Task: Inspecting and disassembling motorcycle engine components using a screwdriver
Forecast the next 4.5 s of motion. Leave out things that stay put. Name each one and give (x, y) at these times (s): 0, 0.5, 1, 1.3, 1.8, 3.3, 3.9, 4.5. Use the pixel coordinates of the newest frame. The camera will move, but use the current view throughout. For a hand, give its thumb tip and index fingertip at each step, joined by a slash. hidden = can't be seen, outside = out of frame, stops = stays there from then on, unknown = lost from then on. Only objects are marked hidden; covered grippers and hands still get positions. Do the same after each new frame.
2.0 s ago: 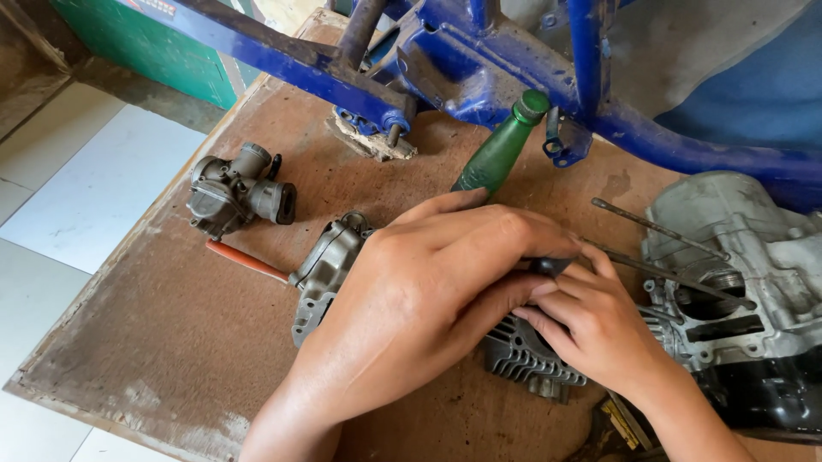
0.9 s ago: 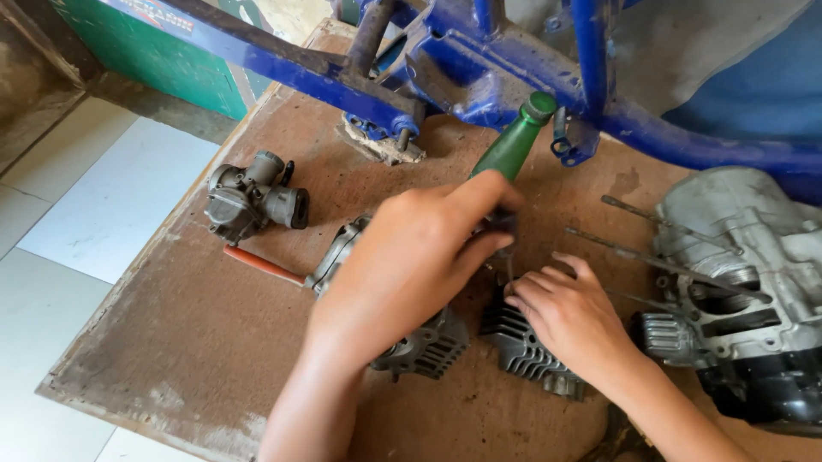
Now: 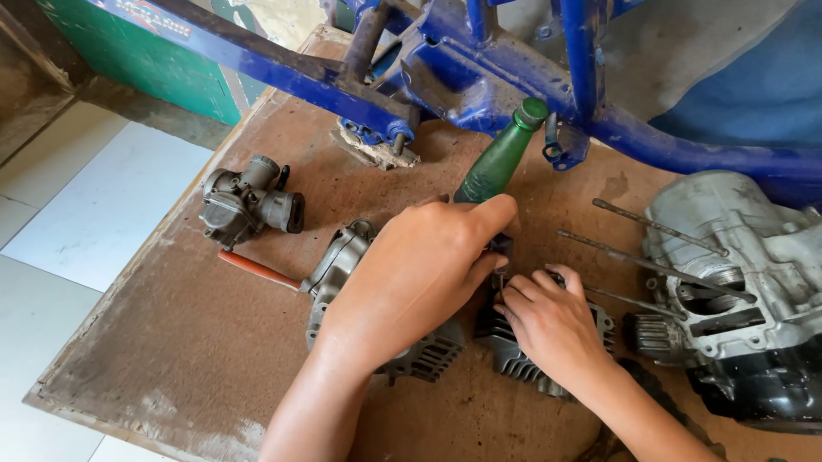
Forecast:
long screwdriver with blue handle: (498, 249) (501, 241) (526, 250) (550, 256) (600, 268) hidden (557, 264) (527, 246)
left hand: (488, 262)/(480, 237) (492, 253)/(494, 215) (516, 250)/(514, 239) (558, 280)/(574, 260) (595, 278)/(623, 236) (539, 263)/(541, 239) (564, 273)/(590, 229) (533, 252)/(536, 223)
right hand: (503, 306)/(508, 303) (508, 301)/(510, 297) (511, 309)/(512, 304) (512, 310)/(505, 293) (549, 308)/(551, 304) (504, 302)/(501, 285) (540, 297)/(538, 287) (529, 297)/(527, 286)

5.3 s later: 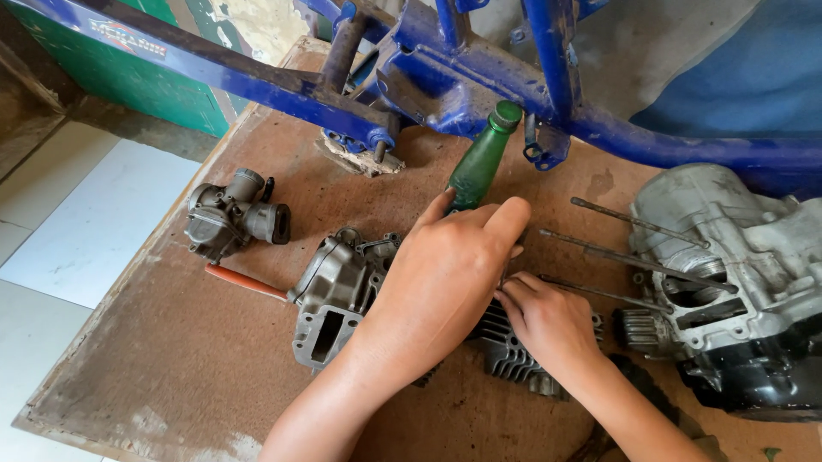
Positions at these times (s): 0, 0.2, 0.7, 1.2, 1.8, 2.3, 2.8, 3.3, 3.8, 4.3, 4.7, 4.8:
long screwdriver with blue handle: (518, 241) (517, 241) (538, 253) (563, 265) (518, 232) (524, 229) (677, 249) (778, 282) (793, 286) (767, 283) (774, 240) (781, 243)
left hand: (510, 248)/(502, 238) (510, 250)/(499, 239) (518, 260)/(528, 265) (540, 288)/(567, 237) (511, 245)/(513, 212) (513, 242)/(505, 219) (565, 269)/(580, 221) (546, 322)/(588, 274) (547, 293)/(567, 253) (526, 245)/(539, 209) (498, 245)/(527, 190) (501, 246)/(524, 189)
right hand: (506, 294)/(512, 294) (508, 293)/(511, 292) (505, 307)/(521, 321) (544, 301)/(546, 296) (514, 287)/(512, 273) (503, 289)/(517, 286) (547, 289)/(546, 273) (684, 293)/(667, 285) (735, 296)/(719, 285) (703, 291)/(693, 286) (662, 304)/(664, 288) (672, 306)/(684, 279)

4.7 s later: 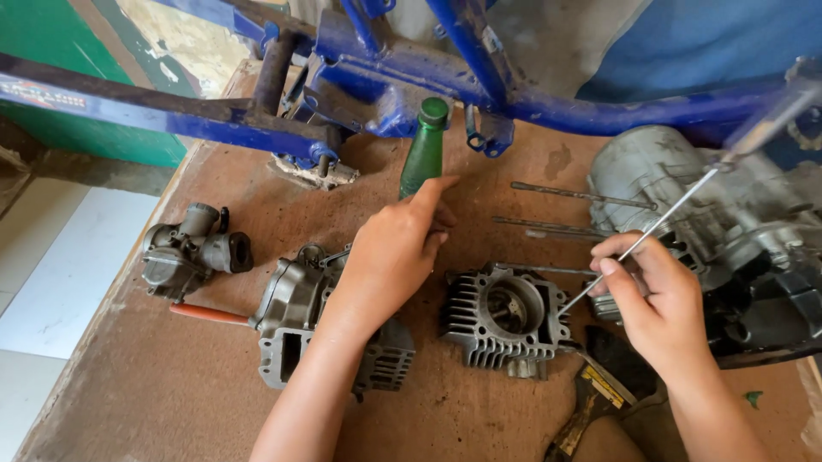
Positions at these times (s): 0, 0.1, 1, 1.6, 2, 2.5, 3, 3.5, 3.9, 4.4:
long screwdriver with blue handle: (694, 190) (700, 192) (787, 296) (748, 302) (624, 289) (732, 287) (717, 321) (744, 325) (742, 315) (742, 307)
left hand: (432, 238)/(448, 180) (434, 238)/(446, 180) (542, 323)/(546, 260) (562, 335)/(566, 263) (561, 339)/(565, 273) (555, 330)/(564, 265) (632, 312)/(672, 294) (630, 328)/(646, 330) (631, 322)/(642, 325) (626, 319)/(639, 318)
right hand: (603, 269)/(602, 253) (611, 269)/(619, 241) (747, 290)/(766, 259) (706, 307)/(713, 269) (607, 309)/(610, 294) (694, 297)/(718, 283) (670, 331)/(705, 313) (697, 327)/(723, 317) (760, 312)/(807, 286) (799, 309)/outside

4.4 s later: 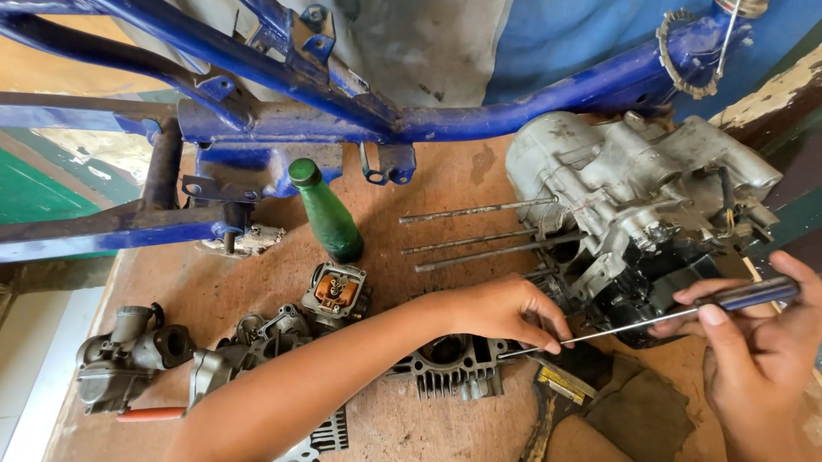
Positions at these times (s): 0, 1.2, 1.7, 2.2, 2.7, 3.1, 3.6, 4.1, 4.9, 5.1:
long screwdriver with blue handle: (658, 320) (648, 329) (636, 329) (626, 329) (625, 328) (625, 325) (630, 330) (624, 332) (676, 333) (646, 327)
left hand: (550, 352)/(566, 346) (542, 359)/(554, 356) (534, 356)/(545, 356) (534, 359)/(544, 359) (534, 357)/(547, 354) (532, 358)/(545, 355) (537, 357)/(549, 356) (535, 358)/(546, 356) (527, 323)/(559, 334) (526, 327)/(559, 342)
right hand: (715, 312)/(779, 255) (681, 317)/(750, 277) (659, 326)/(718, 283) (640, 336)/(698, 286) (638, 327)/(698, 283) (641, 321)/(698, 280) (646, 330)/(705, 290) (637, 331)/(696, 291) (710, 324)/(694, 315) (664, 317)/(728, 287)

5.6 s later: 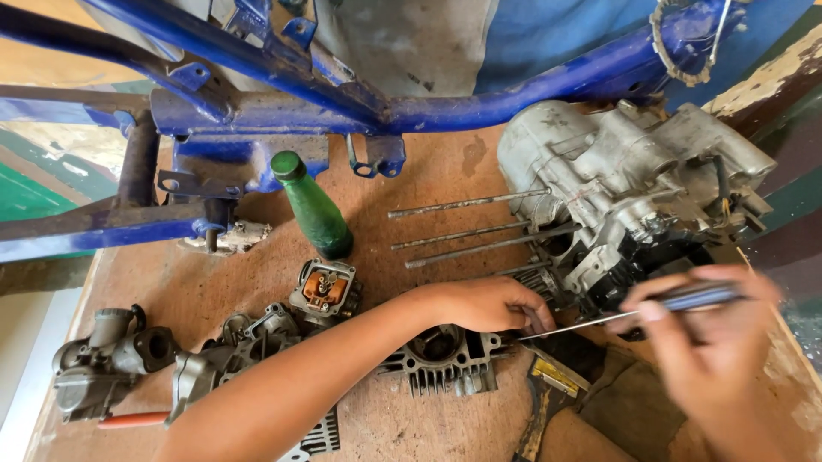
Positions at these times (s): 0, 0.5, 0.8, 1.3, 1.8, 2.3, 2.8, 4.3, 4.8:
long screwdriver with blue handle: (632, 313) (617, 311) (655, 315) (639, 306) (617, 299) (646, 277) (650, 281) (640, 296) (651, 305)
left hand: (515, 321)/(548, 333) (509, 318)/(547, 328) (496, 317)/(549, 328) (504, 319)/(547, 325) (500, 322)/(550, 328) (535, 324)/(554, 325) (528, 328)/(553, 326) (519, 333)/(536, 338) (521, 335)/(536, 339)
right hand: (647, 302)/(705, 271) (626, 312)/(682, 275) (684, 310)/(741, 282) (660, 308)/(728, 270) (635, 298)/(697, 250) (670, 266)/(742, 235) (678, 268)/(737, 241) (664, 288)/(723, 260) (668, 302)/(704, 284)

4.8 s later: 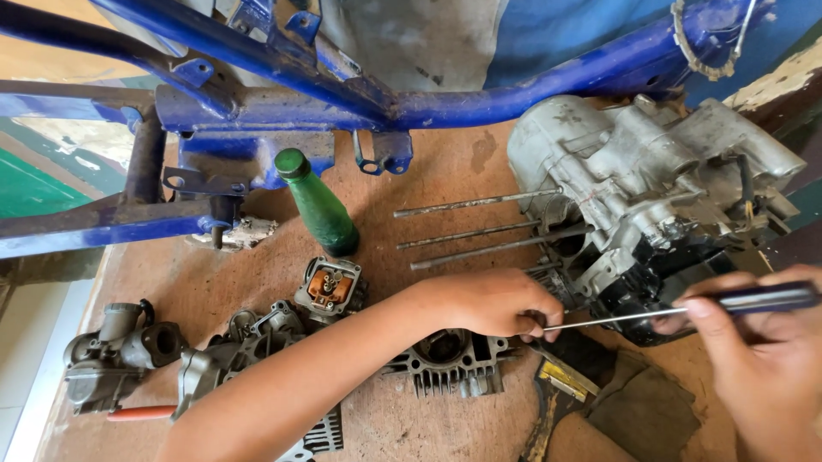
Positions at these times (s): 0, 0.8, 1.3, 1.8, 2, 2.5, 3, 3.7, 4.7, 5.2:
long screwdriver with blue handle: (674, 311) (629, 309) (623, 299) (624, 307) (611, 307) (610, 306) (598, 298) (655, 294) (647, 307) (636, 303)
left hand: (535, 337)/(550, 341) (522, 340)/(542, 344) (539, 338)/(559, 339) (516, 311)/(557, 317) (512, 311)/(556, 319) (516, 312)/(562, 306) (518, 308)/(564, 296) (524, 308)/(563, 305) (532, 342)/(549, 339) (532, 339)/(550, 337)
right hand: (693, 307)/(734, 290) (635, 309)/(699, 275) (630, 299)/(696, 257) (627, 311)/(690, 268) (616, 300)/(664, 263) (610, 307)/(661, 255) (593, 287)/(649, 251) (664, 277)/(659, 279) (664, 301)/(707, 234) (652, 301)/(691, 267)

